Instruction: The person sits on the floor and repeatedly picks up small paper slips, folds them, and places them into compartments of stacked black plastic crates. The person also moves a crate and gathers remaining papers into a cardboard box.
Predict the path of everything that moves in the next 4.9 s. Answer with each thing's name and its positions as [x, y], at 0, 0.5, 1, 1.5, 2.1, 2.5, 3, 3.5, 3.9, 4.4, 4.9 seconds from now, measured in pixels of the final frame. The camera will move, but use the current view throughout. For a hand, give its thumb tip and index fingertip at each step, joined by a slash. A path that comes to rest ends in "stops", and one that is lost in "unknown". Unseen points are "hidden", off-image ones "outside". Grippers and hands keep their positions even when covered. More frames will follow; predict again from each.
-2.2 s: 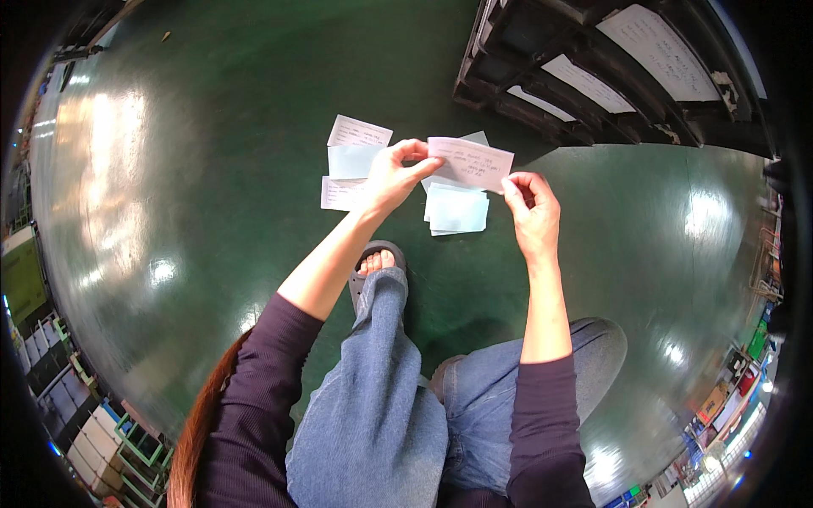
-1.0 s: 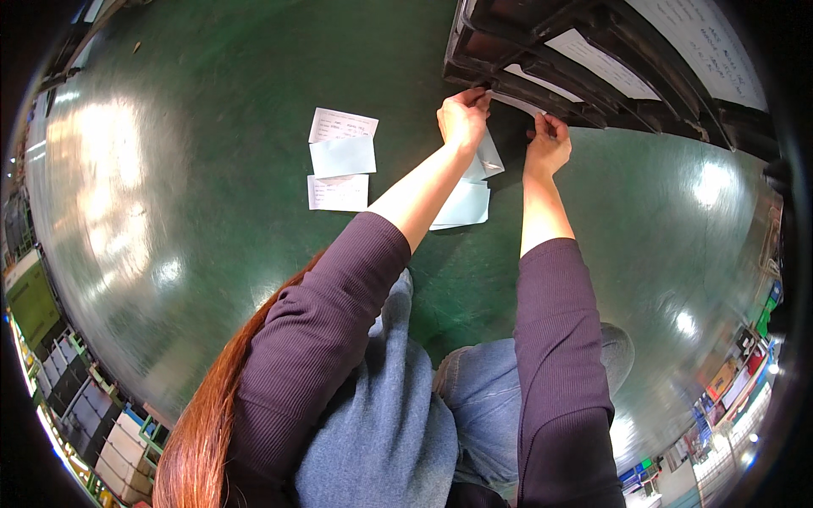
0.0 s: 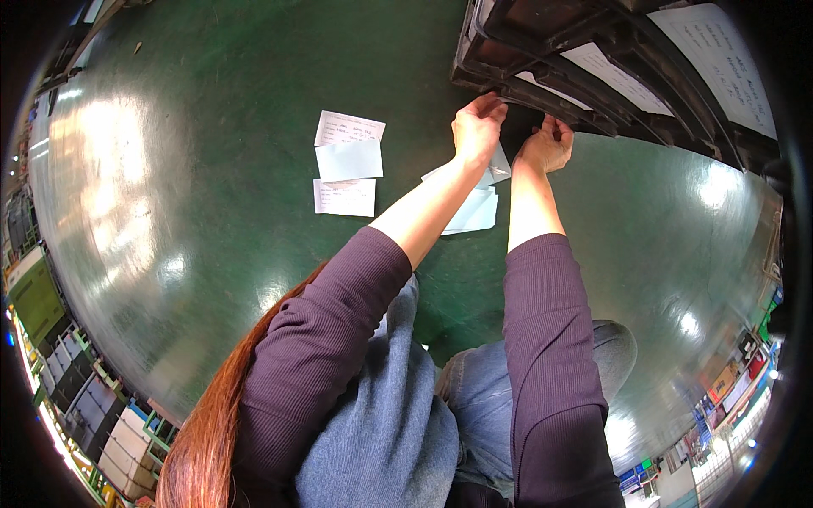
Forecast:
white handwritten label: [522, 107] [522, 106] [521, 104] [516, 100] [511, 94] [508, 91] [523, 99] [523, 99] [523, 99] hidden hidden
left hand: [503, 106]/[494, 95] [504, 107]/[492, 94] [504, 100]/[493, 94] [496, 115]/[490, 98] [417, 140]/[413, 120] [345, 168]/[341, 150] [350, 176]/[347, 157] [440, 235]/[445, 227] [327, 201]/[318, 184] [377, 385]/[414, 354] unknown
right hand: [549, 114]/[551, 118] [549, 114]/[551, 120] [541, 112]/[541, 113] [541, 106]/[543, 102] [503, 103]/[505, 92] [520, 109]/[525, 98] [539, 123]/[550, 116] [450, 166]/[447, 141] [490, 166]/[499, 151] [611, 262]/[617, 244] [623, 389]/[629, 354]

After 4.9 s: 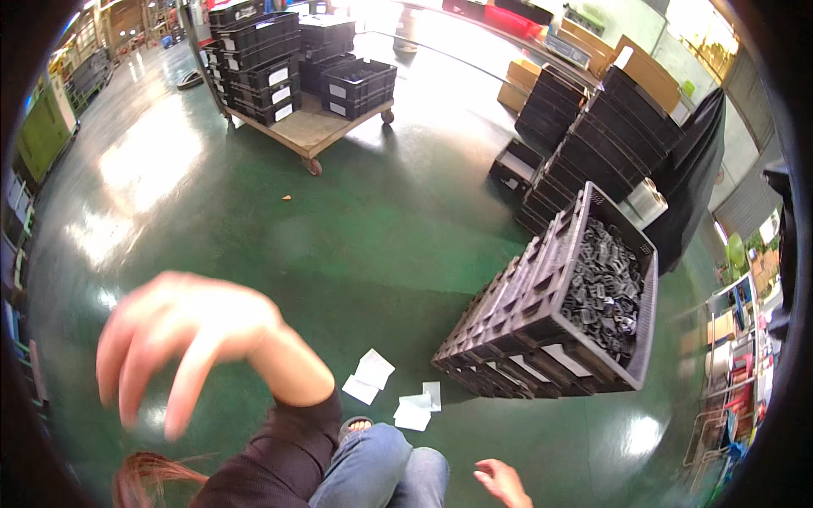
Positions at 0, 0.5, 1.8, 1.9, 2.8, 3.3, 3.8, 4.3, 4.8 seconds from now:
stack of three black plastic crates: [629, 124] [629, 124] [627, 149] [627, 149] [622, 153] [624, 173] [632, 170] [628, 159] [619, 167]
left hand: [132, 340]/[133, 377] [338, 407]/[352, 401] [587, 116]/[584, 123] [588, 118]/[585, 125] [586, 122]/[585, 129] [562, 145]/[560, 162] [563, 143]/[563, 159] [582, 123]/[580, 133] [576, 128]/[572, 141]
right hand: [476, 474]/[479, 464] outside [617, 166]/[611, 172] [617, 164]/[611, 168] [617, 178]/[611, 183] [574, 123]/[569, 133] [594, 125]/[586, 129] [587, 122]/[582, 126] [606, 181]/[599, 187]

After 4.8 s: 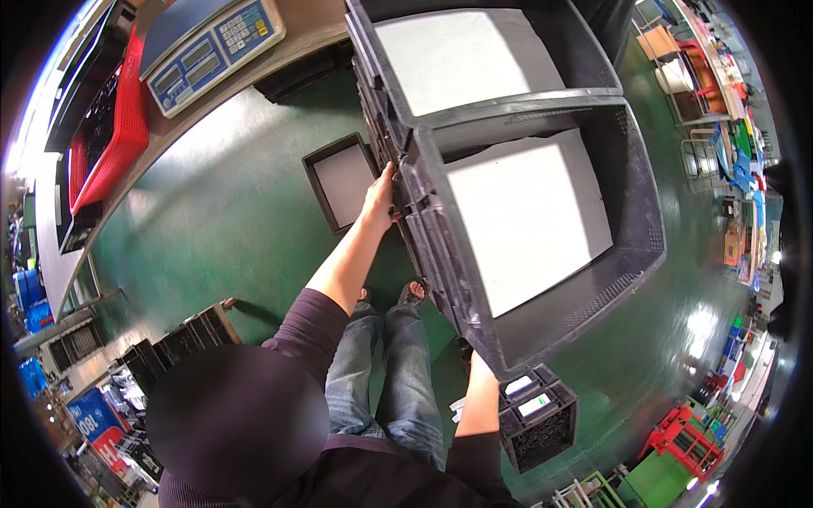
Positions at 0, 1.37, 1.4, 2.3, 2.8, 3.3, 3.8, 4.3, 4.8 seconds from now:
stack of three black plastic crates: [514, 229] [524, 262] [524, 272] [560, 480] [555, 474] [559, 472] [525, 456] stops
left hand: [387, 165]/[396, 174] [404, 188]/[417, 193] [404, 193]/[418, 198] [512, 459]/[514, 453] [524, 451]/[527, 432] [521, 450]/[523, 440] [462, 405]/[465, 396] [422, 398]/[426, 395] [417, 406]/[419, 403]
right hand: [511, 311]/[505, 304] [558, 319]/[553, 304] [560, 327]/[556, 311] [573, 482]/[576, 472] [589, 471]/[593, 460] [592, 458]/[596, 447] [529, 463]/[534, 459] [452, 414]/[451, 419] [459, 400]/[463, 406]

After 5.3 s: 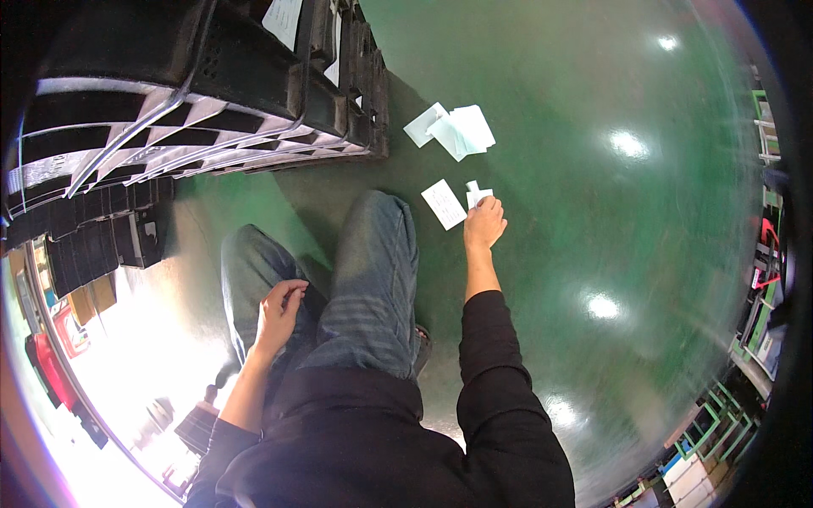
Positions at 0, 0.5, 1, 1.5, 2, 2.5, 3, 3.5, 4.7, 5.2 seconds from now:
white handwritten label: [480, 201] [482, 210] [483, 205] [399, 324] [152, 370] [121, 380] [111, 366] [121, 409] [122, 418] [121, 420]
left hand: [298, 291]/[302, 284] [298, 293]/[302, 286] [295, 302]/[298, 294] [388, 313]/[381, 263] [165, 335]/[174, 299] [131, 348]/[132, 322] [128, 345]/[126, 315] [140, 383]/[136, 368] [133, 393]/[133, 376] [144, 393]/[132, 387]
right hand: [472, 208]/[482, 204] [491, 226]/[497, 232] [493, 223]/[497, 227] [435, 268]/[428, 260] [239, 365]/[248, 337] [172, 367]/[175, 338] [163, 351]/[169, 337] [149, 376]/[149, 363] [140, 383]/[144, 371] [136, 387]/[143, 379]

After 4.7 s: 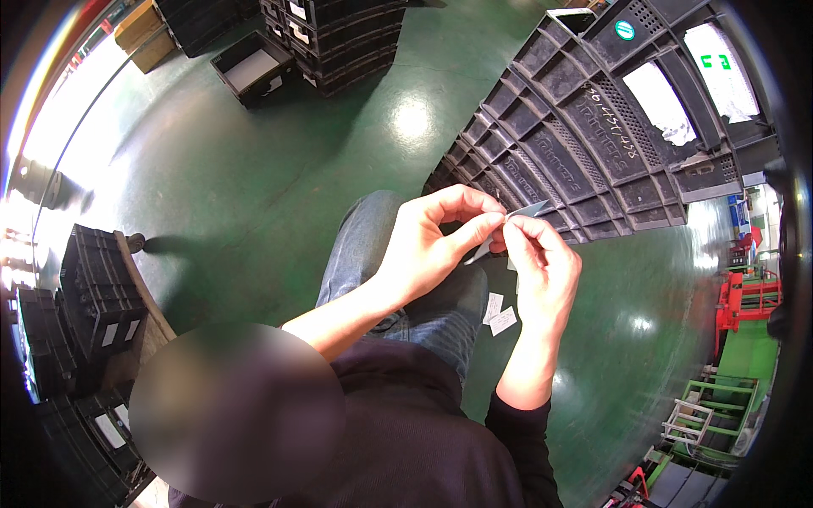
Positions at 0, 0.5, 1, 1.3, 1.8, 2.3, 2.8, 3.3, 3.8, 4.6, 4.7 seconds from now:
white handwritten label: [511, 221] [512, 220] [515, 226] [515, 226] [514, 228] [517, 231] [518, 234] [518, 237] [521, 238] [521, 244] [521, 245]
left hand: [499, 220]/[500, 213] [501, 234]/[507, 219] [497, 239]/[508, 226] [496, 238]/[507, 225] [496, 245]/[511, 232] [498, 245]/[512, 235] [499, 250]/[513, 239] [504, 248]/[514, 237] stops
right hand: [507, 226]/[504, 223] [517, 228]/[511, 229] [517, 235]/[513, 234] [517, 237]/[513, 234] [520, 239]/[518, 237] [522, 242]/[519, 241] [525, 245]/[522, 244] [526, 247]/[523, 245] [523, 251]/[525, 246] stops

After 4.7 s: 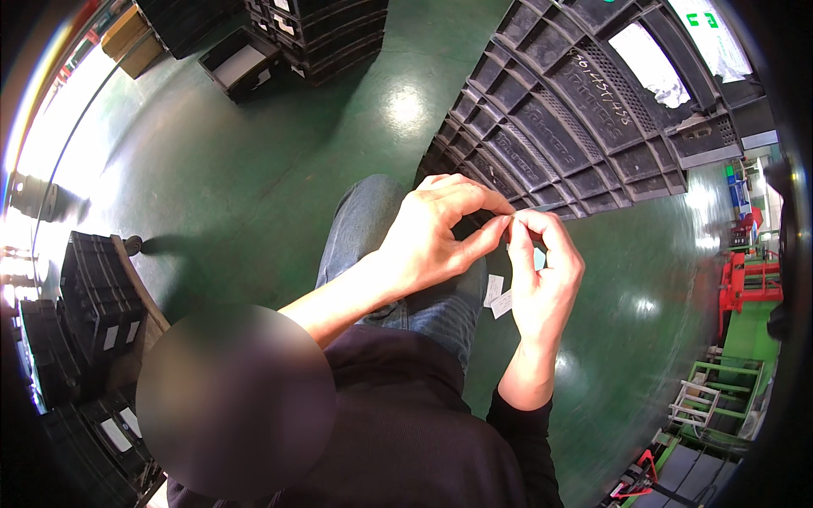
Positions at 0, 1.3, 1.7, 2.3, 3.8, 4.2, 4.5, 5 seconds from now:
white handwritten label: [513, 215] [508, 224] [494, 213] [482, 190] hidden hidden hidden hidden
pale blue label backing sheet: hidden [499, 320] [484, 312] stops
left hand: [497, 225]/[504, 211] [491, 196]/[491, 202] [467, 186]/[468, 192] [452, 180]/[457, 182] unknown
right hand: [517, 225]/[519, 220] [490, 323]/[485, 326] [490, 329]/[489, 332] [483, 195]/[487, 199] unknown

